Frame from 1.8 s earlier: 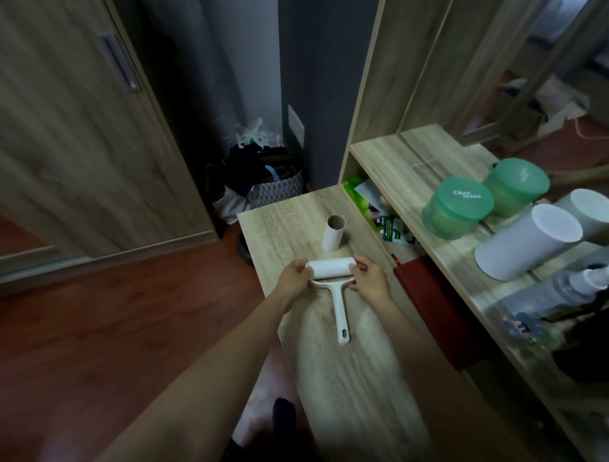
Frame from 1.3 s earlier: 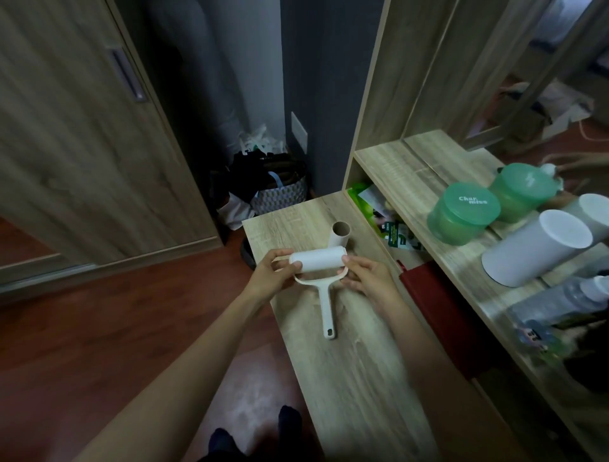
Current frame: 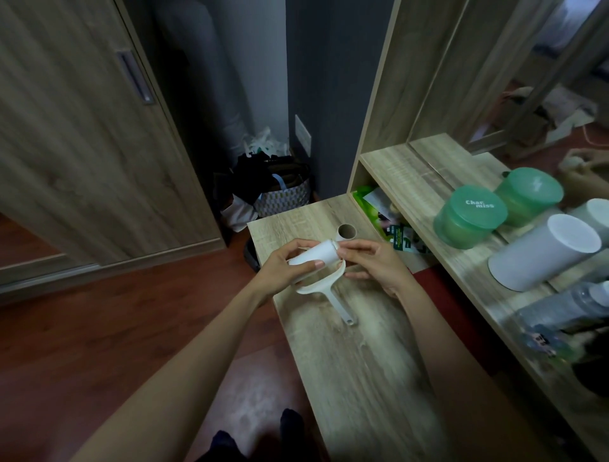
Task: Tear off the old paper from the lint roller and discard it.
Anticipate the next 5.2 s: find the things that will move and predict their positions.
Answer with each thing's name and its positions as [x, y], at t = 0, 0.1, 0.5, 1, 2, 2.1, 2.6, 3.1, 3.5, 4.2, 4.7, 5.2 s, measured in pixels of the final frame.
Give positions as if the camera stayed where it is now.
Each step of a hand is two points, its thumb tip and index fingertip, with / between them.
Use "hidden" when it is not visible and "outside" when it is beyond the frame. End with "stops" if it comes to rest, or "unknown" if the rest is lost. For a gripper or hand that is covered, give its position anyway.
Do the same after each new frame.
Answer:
white lint roller handle: [327, 291] [328, 290] [326, 294] [331, 298] [323, 308] [322, 309] [329, 308] [331, 307] [332, 311] [335, 314] [341, 307] [341, 309]
old white lint paper roll: [315, 256] [315, 256] [317, 259] [324, 259] [318, 268] [317, 270] [323, 268] [322, 265] [314, 280] [318, 282] [318, 278] [318, 277]
left hand: [322, 263]/[320, 248] [322, 264]/[321, 248] [324, 267]/[323, 251] [337, 272]/[337, 241] [332, 279]/[333, 254] [329, 284]/[332, 254] [331, 287]/[337, 253] [330, 281]/[337, 248] [312, 268]/[328, 258] [323, 265]/[332, 257] stops
right hand: [338, 254]/[336, 246] [339, 253]/[338, 245] [340, 256]/[340, 252] [344, 257]/[341, 253] [335, 270]/[332, 265] [334, 271]/[331, 264] [338, 268]/[330, 263] [338, 263]/[331, 260] [339, 275]/[337, 257] [341, 274]/[342, 267] [339, 266]/[336, 254] [336, 269]/[340, 259]

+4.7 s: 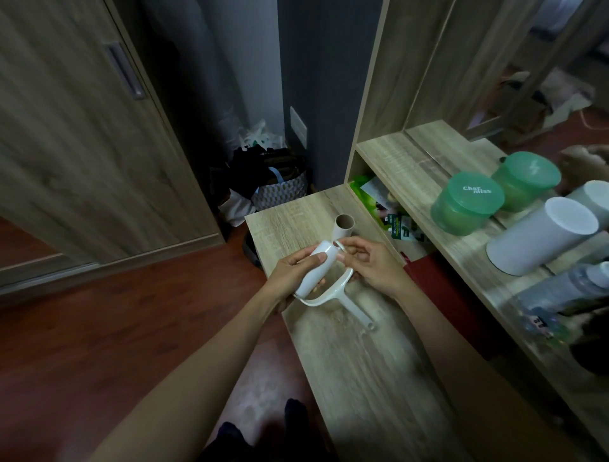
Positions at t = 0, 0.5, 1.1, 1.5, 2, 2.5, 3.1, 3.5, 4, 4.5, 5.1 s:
white lint roller handle: [340, 295] [340, 298] [357, 297] [362, 302] [369, 298] [363, 299] stops
old white lint paper roll: [317, 269] [317, 268] [331, 274] [318, 275] [304, 267] [315, 258] [307, 253] [305, 257] [305, 259] [287, 252] [306, 254]
round white end cap: hidden hidden hidden hidden hidden hidden [330, 253] [328, 259] [334, 264] [327, 270] [322, 275]
left hand: [326, 257]/[328, 248] [324, 255]/[326, 250] [331, 256]/[328, 250] [316, 258]/[320, 262] [305, 255]/[305, 245] [310, 254]/[309, 254] [300, 242]/[301, 247] [301, 245]/[301, 252] [301, 247]/[300, 253] [273, 245]/[275, 249] [285, 246]/[296, 245]
right hand: [338, 256]/[334, 244] [334, 259]/[338, 249] [355, 258]/[350, 245] [356, 267]/[350, 256] [364, 265]/[363, 267] [350, 251]/[347, 246] [327, 266]/[334, 249] [322, 273]/[333, 257] [325, 274]/[344, 262] [330, 270]/[331, 265] [324, 243]/[320, 246]

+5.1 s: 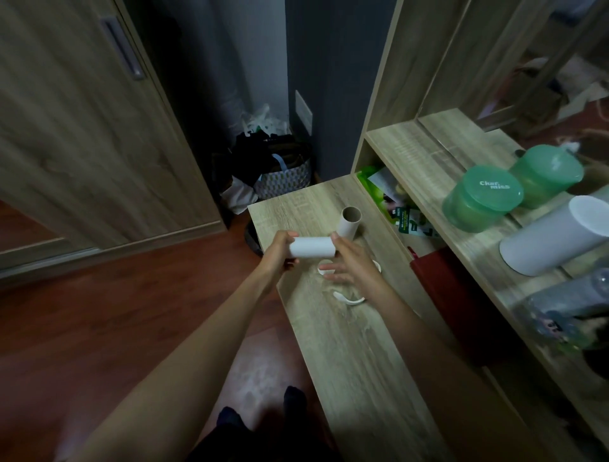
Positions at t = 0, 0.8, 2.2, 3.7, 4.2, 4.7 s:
old white lint paper roll: [311, 248] [332, 240] [350, 238] [237, 187] [263, 210] [267, 216]
round white end cap: hidden [306, 238] [303, 257] stops
left hand: [290, 239]/[301, 238] [319, 239]/[319, 227] [301, 254]/[309, 247] [230, 192]/[228, 188] [258, 213]/[256, 211] [260, 216]/[260, 213]
right hand: [330, 237]/[325, 240] [351, 235]/[346, 230] [368, 237]/[369, 230] [282, 180]/[292, 176] [287, 179]/[295, 177] [288, 179]/[296, 176]

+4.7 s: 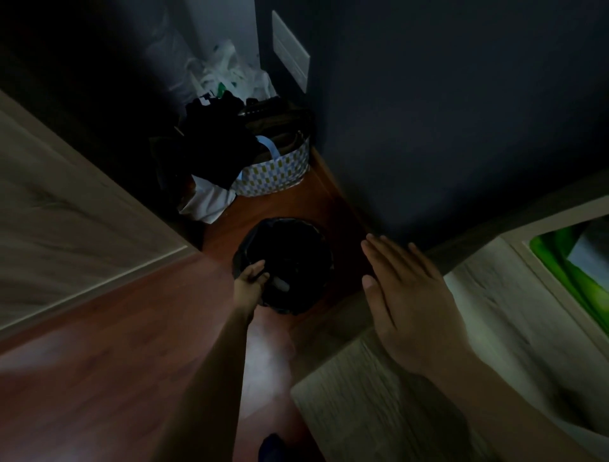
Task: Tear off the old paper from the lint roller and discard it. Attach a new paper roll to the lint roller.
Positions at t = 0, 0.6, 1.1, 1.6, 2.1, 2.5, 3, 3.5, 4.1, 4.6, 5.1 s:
left hand: [267, 275]/[264, 263] [253, 319]/[256, 292] outside outside outside outside outside outside outside outside outside
right hand: [369, 273]/[369, 244] [370, 282]/[366, 256] outside outside outside outside outside outside outside outside outside

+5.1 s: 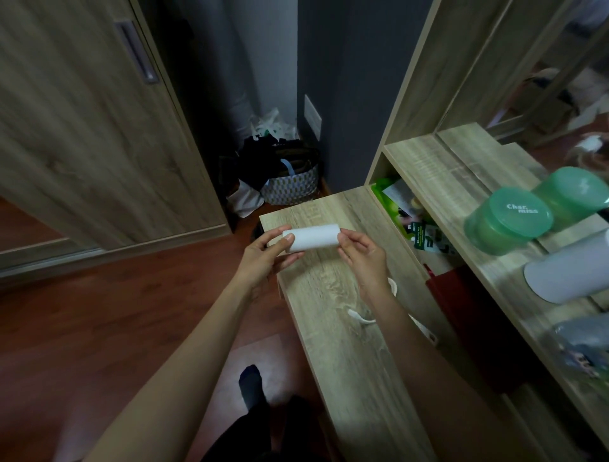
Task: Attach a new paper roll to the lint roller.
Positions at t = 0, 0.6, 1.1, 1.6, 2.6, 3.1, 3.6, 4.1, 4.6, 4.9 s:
white lint roller handle: [392, 301] [392, 301] [391, 307] [383, 281] [370, 271] [360, 280] [345, 271] [343, 266] [344, 271] [344, 274]
new white lint paper roll: [312, 238] [325, 257] [326, 270] [325, 258] [331, 262] [328, 272] [316, 249] stops
left hand: [293, 238]/[293, 231] [327, 287]/[327, 226] [330, 290]/[329, 244] [336, 265]/[316, 238] [344, 271]/[325, 240] [337, 282]/[325, 246] [316, 261]/[313, 234] [317, 256]/[318, 230] [316, 263]/[318, 230] [318, 266]/[320, 233]
right hand: [339, 237]/[341, 231] [345, 250]/[346, 245] [388, 289]/[397, 294] [381, 261]/[378, 254] [365, 241]/[362, 242] [359, 253]/[355, 259] [350, 242]/[345, 276] [348, 243]/[347, 275] [350, 250]/[345, 276] [353, 254]/[346, 279]

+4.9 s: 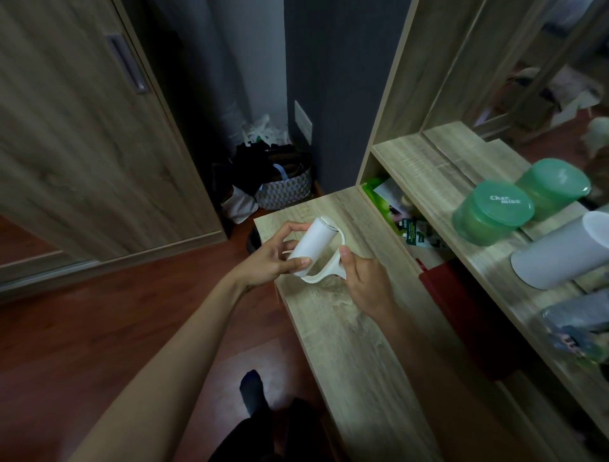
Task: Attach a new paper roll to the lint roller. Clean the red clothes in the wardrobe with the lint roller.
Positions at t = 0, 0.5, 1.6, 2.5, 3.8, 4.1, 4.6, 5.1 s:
white lint roller handle: [337, 269] [324, 258] [292, 236] [146, 69] [16, 15] outside outside outside
new white lint paper roll: [312, 246] [309, 228] [285, 202] [142, 37] outside outside outside outside
wooden sliding wardrobe door: [93, 135] [93, 135] [93, 135] outside outside outside outside outside
left hand: [312, 262]/[313, 231] [308, 237]/[309, 218] [242, 182]/[249, 181] [93, 44]/[44, 6] outside outside outside outside
right hand: [345, 249]/[339, 274] [326, 253]/[314, 269] [303, 223]/[286, 260] [155, 72]/[134, 83] [16, 14]/[5, 28] outside outside outside

